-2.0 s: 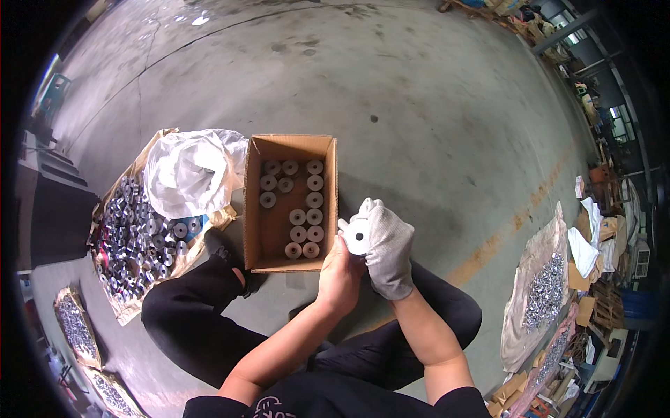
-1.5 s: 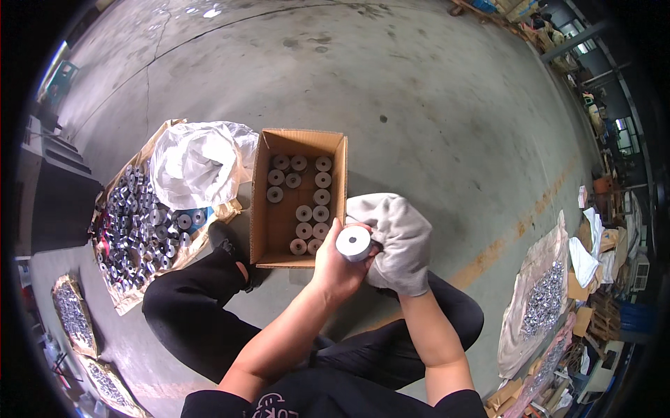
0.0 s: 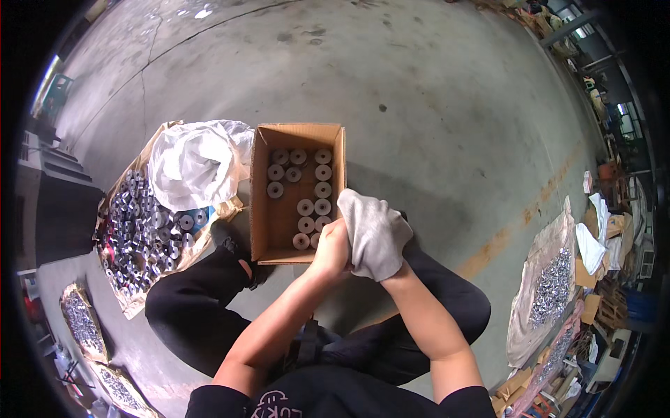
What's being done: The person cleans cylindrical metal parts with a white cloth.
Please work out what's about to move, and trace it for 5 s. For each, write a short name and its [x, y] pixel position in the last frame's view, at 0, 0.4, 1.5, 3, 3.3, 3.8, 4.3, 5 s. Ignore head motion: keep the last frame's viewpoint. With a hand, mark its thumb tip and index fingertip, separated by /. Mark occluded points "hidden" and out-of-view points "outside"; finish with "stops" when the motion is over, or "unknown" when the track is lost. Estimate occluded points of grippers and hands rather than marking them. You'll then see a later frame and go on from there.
white cloth: [374, 235] [397, 213] [399, 203] [399, 203] [395, 210] [382, 233] [377, 231] [397, 231]
cylindrical metal part: hidden [342, 245] [300, 200] [305, 190] stops
cylindrical metal part: [293, 175] [293, 175] [293, 175] [303, 177] [337, 182] [354, 212] [356, 221] [360, 236]
left hand: [350, 221]/[365, 228] [341, 217]/[357, 234] [303, 200]/[298, 196] [302, 175]/[300, 182] [319, 183]/[338, 184] [338, 207]/[353, 207] [329, 201]/[347, 217] [335, 221]/[365, 226]
right hand: [350, 224]/[359, 218] [372, 218]/[375, 205] [400, 192]/[402, 177] [401, 181]/[389, 169] [388, 188]/[384, 196] [349, 218]/[357, 196] [347, 236]/[350, 221] [351, 236]/[360, 208]

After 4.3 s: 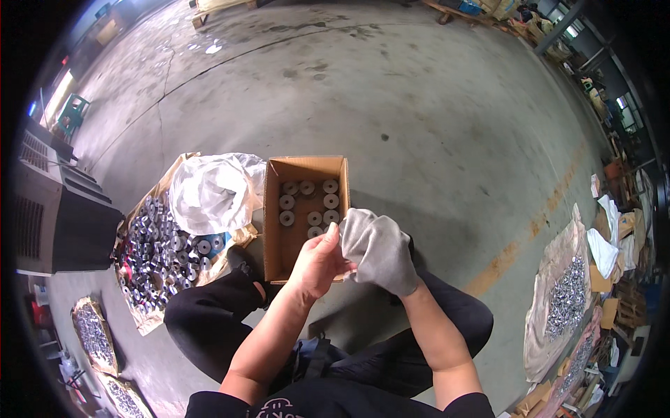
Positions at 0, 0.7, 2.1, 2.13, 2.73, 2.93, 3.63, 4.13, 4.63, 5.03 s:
white cloth: [377, 249] [393, 247] [381, 253] [381, 254] [387, 241] [378, 257] [387, 261] [390, 255] [380, 263] [390, 261]
cylindrical metal part: [355, 240] [358, 251] [351, 245] [351, 245] [349, 238] [347, 250] [361, 253] [365, 255] stops
left hand: [333, 224]/[351, 239] [337, 239]/[365, 245] [336, 232]/[357, 235] [333, 232]/[354, 234] [353, 245]/[342, 215] [361, 263]/[342, 215] [375, 270]/[360, 236] [360, 269]/[367, 236] [362, 270]/[360, 244] [376, 268]/[368, 240]
right hand: [350, 255]/[352, 241] [352, 253]/[359, 228] [350, 255]/[348, 234] [349, 253]/[348, 233] [355, 248]/[360, 233] [353, 251]/[344, 232] [347, 269]/[362, 246] [355, 253]/[366, 234] [348, 252]/[354, 246] [354, 262]/[359, 237]

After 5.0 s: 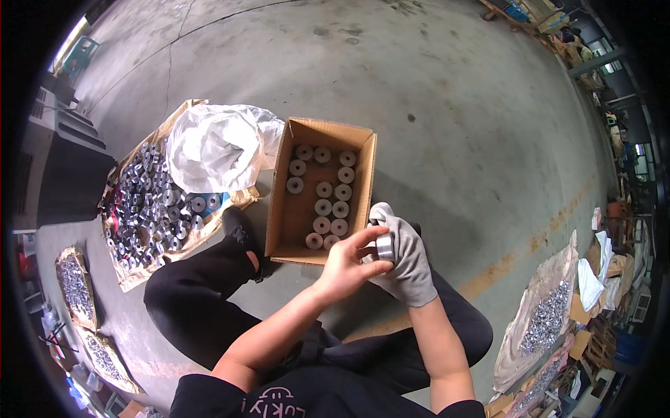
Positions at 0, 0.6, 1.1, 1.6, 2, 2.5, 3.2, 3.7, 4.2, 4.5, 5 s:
white cloth: [407, 258] [441, 220] [430, 217] [427, 224] [432, 225] [418, 234] [421, 247] [401, 255] [413, 255] [409, 258] [400, 257]
cylindrical metal part: [384, 245] [343, 209] [327, 196] [328, 194] stops
cylindrical metal part: [322, 155] [322, 155] [322, 155] [323, 155] [339, 156] [353, 176] [404, 253] [398, 254] [391, 256] [401, 256] hidden
left hand: [393, 264]/[387, 230] [328, 189]/[321, 180] [331, 195]/[322, 196] [328, 163]/[319, 173] [332, 164]/[324, 168] [373, 207]/[410, 212] [370, 222]/[396, 220] [371, 238]/[382, 238] [381, 256]/[366, 199] [379, 257]/[380, 210] [374, 250]/[382, 219]
right hand: [368, 252]/[378, 226] [416, 228]/[419, 200] [406, 219]/[414, 185] [406, 224]/[411, 190] [414, 216]/[419, 192] [395, 211]/[400, 191] [397, 221]/[405, 210] [369, 241]/[374, 236] [378, 252]/[371, 222] [371, 244]/[380, 216] [364, 249]/[369, 229]

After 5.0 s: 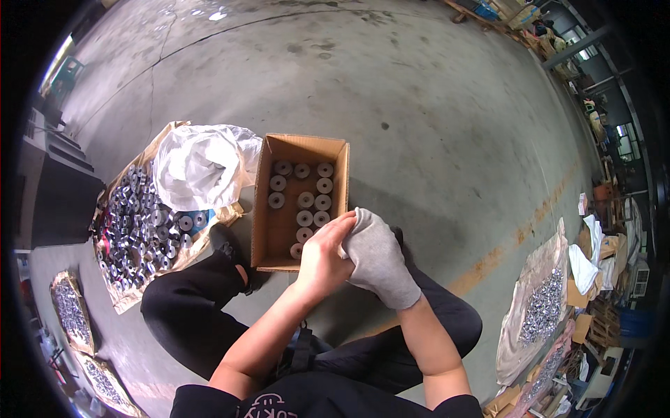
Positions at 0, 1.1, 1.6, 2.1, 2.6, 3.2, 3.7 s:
white cloth: [377, 256] [394, 249] [391, 248] [384, 254] [381, 261] [377, 253] [378, 249]
cylindrical metal part: hidden [367, 233] [364, 227] [355, 244] [364, 235] [349, 236] hidden
left hand: [352, 252]/[356, 221] [367, 252]/[361, 225] [362, 240]/[353, 211] [357, 253]/[357, 236] [365, 248]/[353, 232] [351, 248]/[352, 228] [365, 249]/[351, 229]
right hand: [341, 252]/[344, 232] [359, 238]/[368, 218] [359, 235]/[368, 200] [351, 239]/[355, 224] [338, 247]/[350, 221] [349, 242]/[350, 234] [336, 251]/[343, 225]

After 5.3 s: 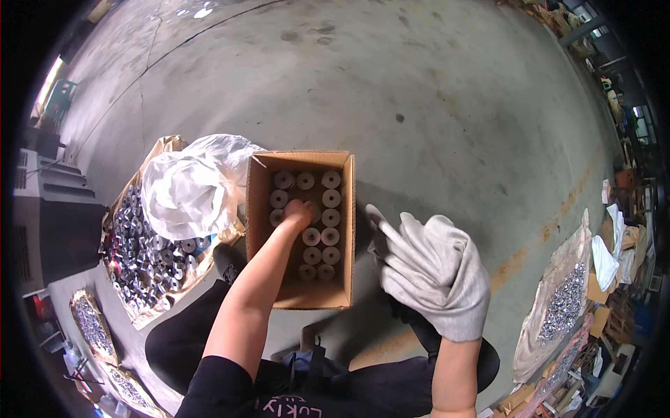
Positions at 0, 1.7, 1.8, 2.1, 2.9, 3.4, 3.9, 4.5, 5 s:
white cloth: [434, 272] [430, 268] [433, 268] [416, 267] [405, 295] [397, 308] [396, 291] [393, 297] [401, 294]
cylindrical metal part: [311, 212] hidden hidden hidden [309, 233] stops
cylindrical metal part: [305, 181] [322, 187] [325, 185] [302, 181] [386, 331] hidden hidden hidden hidden
left hand: [313, 208]/[302, 211] [317, 188]/[314, 189] [314, 186]/[313, 187] [296, 182]/[295, 182] [380, 272]/[393, 270] [372, 311]/[353, 325] [360, 269]/[375, 285] [365, 261]/[377, 270] [374, 276]/[385, 292]
right hand: [457, 247]/[434, 230] [442, 246]/[418, 230] [446, 246]/[419, 230] [429, 248]/[410, 229] [371, 272]/[373, 259] [346, 316]/[350, 277] [359, 279]/[359, 274] [360, 281]/[360, 277] [378, 275]/[372, 272]

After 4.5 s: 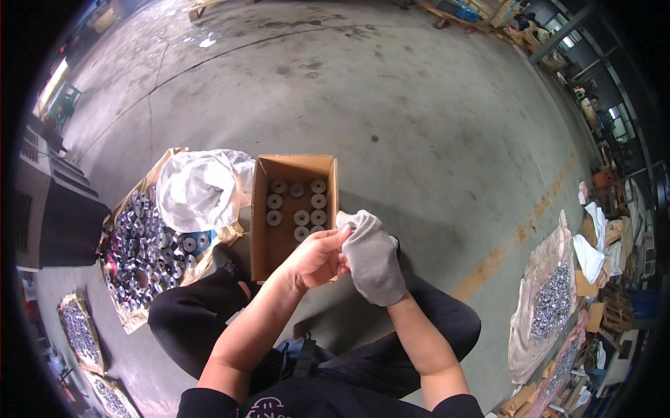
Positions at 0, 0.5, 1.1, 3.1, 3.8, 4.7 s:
left hand: [347, 225]/[357, 235] [355, 234]/[365, 251] [358, 256]/[353, 239] [362, 242]/[358, 240] [333, 228]/[350, 238] [339, 235]/[350, 249]
right hand: [344, 245]/[344, 240] [358, 235]/[353, 237] [357, 230]/[352, 222] [353, 236]/[355, 232] [335, 248]/[340, 245] [335, 252]/[338, 231]

